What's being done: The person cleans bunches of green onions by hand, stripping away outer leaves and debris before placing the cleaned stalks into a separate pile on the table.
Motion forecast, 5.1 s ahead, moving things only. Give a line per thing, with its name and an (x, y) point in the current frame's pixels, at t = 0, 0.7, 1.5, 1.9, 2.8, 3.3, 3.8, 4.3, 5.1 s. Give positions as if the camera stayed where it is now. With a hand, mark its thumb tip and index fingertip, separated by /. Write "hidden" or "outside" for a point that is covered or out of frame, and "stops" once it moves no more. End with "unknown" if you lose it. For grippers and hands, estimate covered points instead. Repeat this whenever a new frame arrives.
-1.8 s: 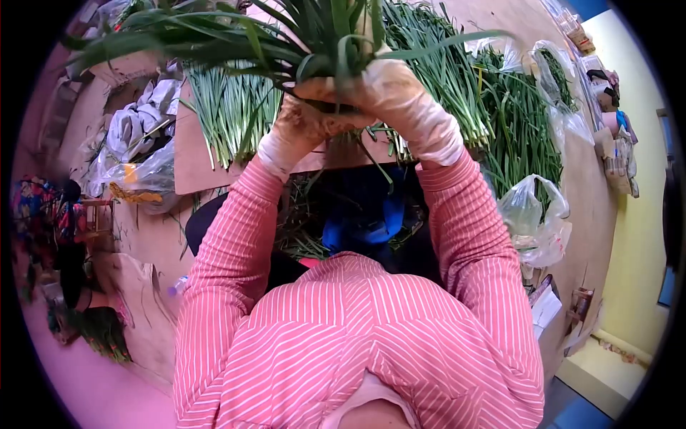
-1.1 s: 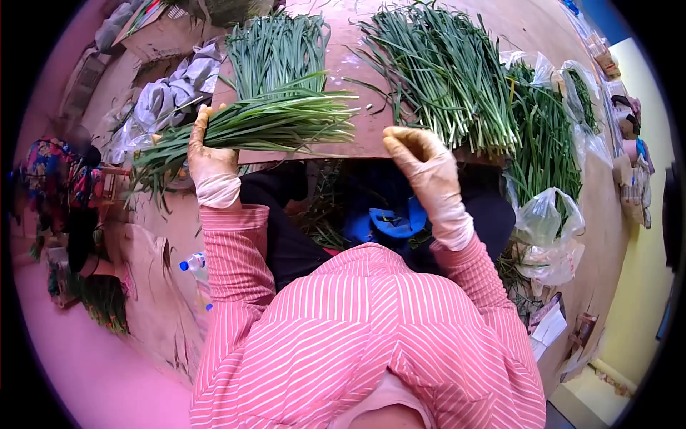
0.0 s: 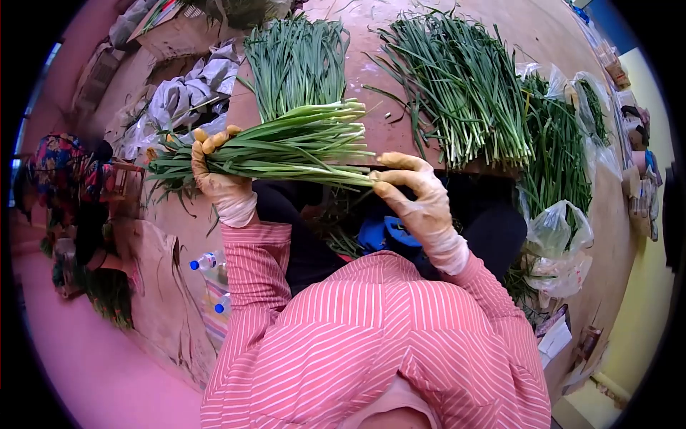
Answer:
bunch of green onions: (263, 150) (264, 152) (252, 156) (259, 157) (251, 162) (265, 159) (266, 156) (257, 157) (252, 156)
left hand: (196, 145)/(198, 133) (192, 143)/(196, 131) (184, 151)/(187, 138) (191, 147)/(192, 135) (185, 155)/(188, 140) (196, 145)/(199, 131) (198, 142)/(201, 129) (191, 148)/(193, 133) (186, 149)/(191, 140)
right hand: (379, 188)/(380, 177) (384, 148)/(382, 129) (440, 200)/(440, 194) (368, 172)/(371, 144) (415, 193)/(405, 179) (367, 177)/(340, 173) (369, 169)/(340, 166) (422, 157)/(416, 132) (414, 168)/(406, 154)

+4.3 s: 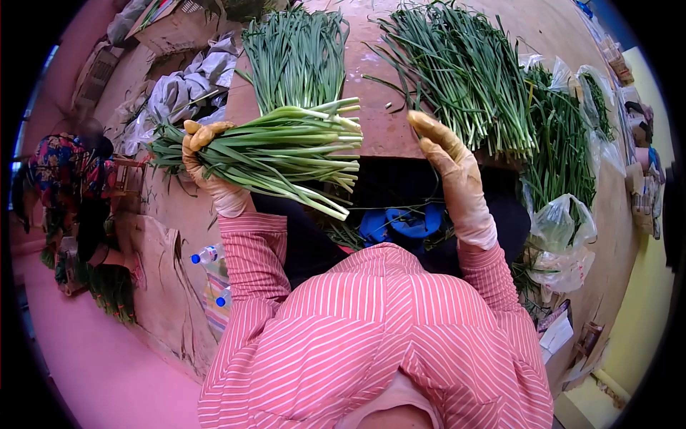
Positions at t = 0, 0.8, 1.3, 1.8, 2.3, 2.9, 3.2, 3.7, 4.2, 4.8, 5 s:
bunch of green onions: (255, 149) (250, 148) (272, 131) (390, 84) (432, 80) (461, 74) (475, 75) (455, 63) (391, 79) stops
left hand: (188, 141)/(190, 126) (184, 143)/(189, 134) (208, 98)/(221, 80) (369, 60)/(372, 34) (397, 163)/(385, 151) (390, 149)/(377, 143) (375, 183)/(368, 181) (423, 131)/(416, 90) (380, 116)/(412, 127) (376, 116)/(412, 126) (366, 110)/(411, 122)
right hand: (422, 147)/(417, 122) (415, 159)/(407, 144) (332, 205)/(347, 66) (375, 107)/(366, 105) (422, 83)/(412, 81) (453, 70)/(448, 60) (467, 69)/(464, 57) (438, 60)/(436, 59) (420, 108)/(425, 100) (401, 137)/(398, 135) (405, 140)/(406, 135)

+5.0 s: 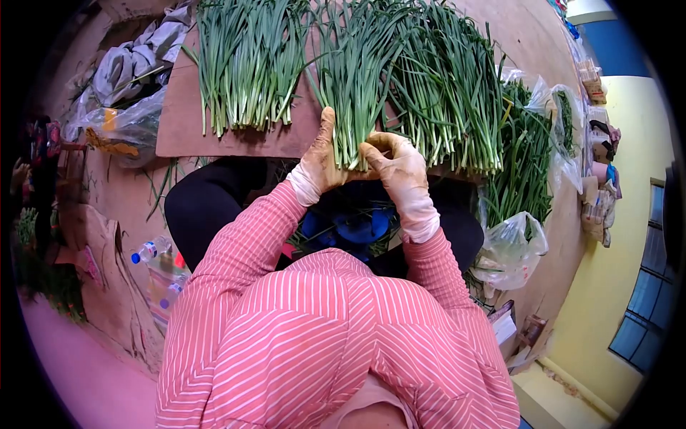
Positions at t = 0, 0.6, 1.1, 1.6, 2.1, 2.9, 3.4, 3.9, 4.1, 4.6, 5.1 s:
bunch of green onions: (355, 80) (356, 74) (355, 75) (356, 77) (353, 75) (353, 77) (351, 75) (349, 76) (351, 74) (339, 70) (344, 72)
green onion leaf: hidden hidden hidden hidden hidden (309, 152) (297, 181) (331, 190) hidden hidden hidden
left hand: (324, 110)/(373, 128) (335, 116)/(370, 122) (328, 113)/(372, 131) (348, 124)/(363, 129) (354, 140)/(371, 144) (357, 138)/(373, 145) (353, 131)/(369, 139) (356, 133)/(372, 132) (359, 143)/(372, 141) (349, 124)/(370, 118) (351, 134)/(369, 133)
right hand: (364, 149)/(365, 141) (351, 111)/(360, 116) (323, 226)/(321, 216) (356, 156)/(369, 159) (366, 152)/(365, 160) (367, 164)/(369, 170) (346, 170)/(365, 179) (366, 159)/(374, 165) (360, 162)/(366, 162) (367, 158)/(378, 168) (364, 143)/(384, 157)

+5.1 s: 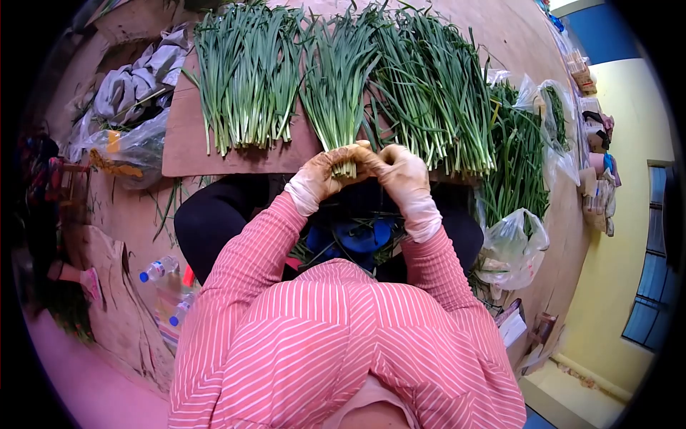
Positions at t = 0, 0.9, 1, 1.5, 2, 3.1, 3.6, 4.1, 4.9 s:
bunch of green onions: (337, 89) (211, 134) (204, 134) (164, 142) (313, 71) (337, 140) (327, 134) (337, 141) (348, 148)
left hand: (347, 147)/(365, 145) (305, 148)/(301, 120) (248, 136)/(248, 115) (166, 141)/(171, 113) (347, 105)/(338, 99) (338, 204)/(349, 197) (329, 186)/(345, 183) (338, 202)/(348, 195) (346, 219)/(343, 211)
right hand: (360, 155)/(380, 166) (323, 155)/(319, 132) (317, 169)/(309, 140) (355, 151)/(366, 117) (313, 159)/(305, 145) (375, 151)/(381, 139) (375, 127)/(380, 131) (428, 160)/(443, 155) (408, 92)/(422, 68)

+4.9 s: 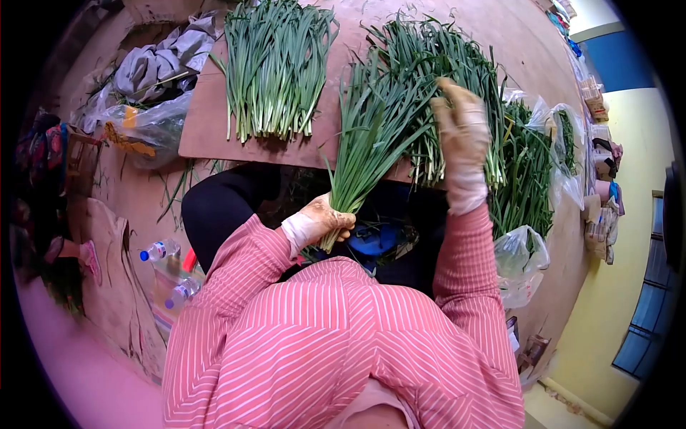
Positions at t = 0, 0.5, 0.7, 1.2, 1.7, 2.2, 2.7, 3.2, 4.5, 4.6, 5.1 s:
bunch of green onions: (367, 148) (367, 155) (365, 154) (366, 155) (367, 156) (368, 159) (366, 153) (368, 155) (365, 154) (371, 158) (354, 153)
left hand: (358, 216)/(355, 209) (353, 222)/(351, 211) (353, 218)/(352, 214) (357, 223)/(352, 213) (352, 219)/(362, 218) (359, 225)/(363, 220) (356, 221)/(359, 218) (360, 225)/(356, 219) (355, 219)/(366, 215) (359, 232)/(369, 227) (349, 215)/(364, 210)
right hand: (431, 101)/(445, 79) (386, 117)/(382, 112) (467, 109)/(468, 103) (371, 146)/(380, 122) (453, 130)/(454, 125) (416, 156)/(416, 143) (422, 130)/(421, 122) (388, 135)/(391, 143) (369, 206)/(362, 193) (365, 181)/(346, 172) (390, 134)/(397, 127)

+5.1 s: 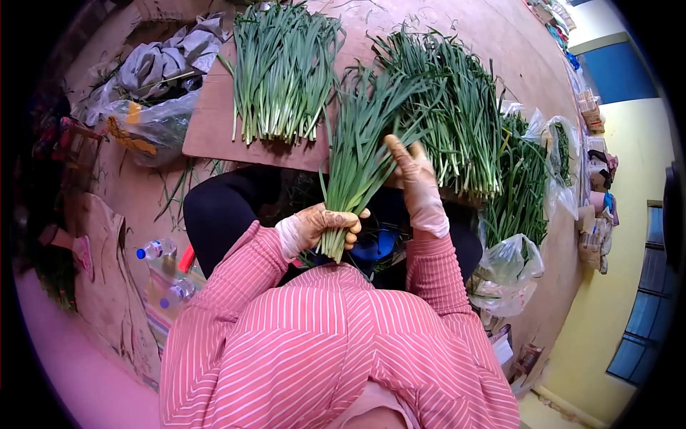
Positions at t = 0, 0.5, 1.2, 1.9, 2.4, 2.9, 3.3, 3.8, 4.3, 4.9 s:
bunch of green onions: (358, 159) (356, 161) (363, 160) (386, 141) (378, 84) (347, 67) (306, 71) (284, 79) (292, 80) (292, 80)
left hand: (352, 218)/(366, 215) (354, 222)/(366, 219) (352, 217)/(366, 216) (367, 225)/(364, 221) (306, 81)/(253, 52) (270, 83)/(240, 53) (262, 84)/(238, 57) (271, 79)/(245, 53) (239, 62)/(212, 58) (258, 59)/(240, 56)
right hand: (393, 141)/(399, 135) (369, 137)/(370, 111) (438, 106)/(440, 103) (381, 134)/(357, 122) (392, 43)/(373, 36) (356, 27)/(338, 26) (296, 37)/(285, 43) (279, 48)/(320, 22) (344, 85)/(350, 66) (325, 121)/(329, 104)

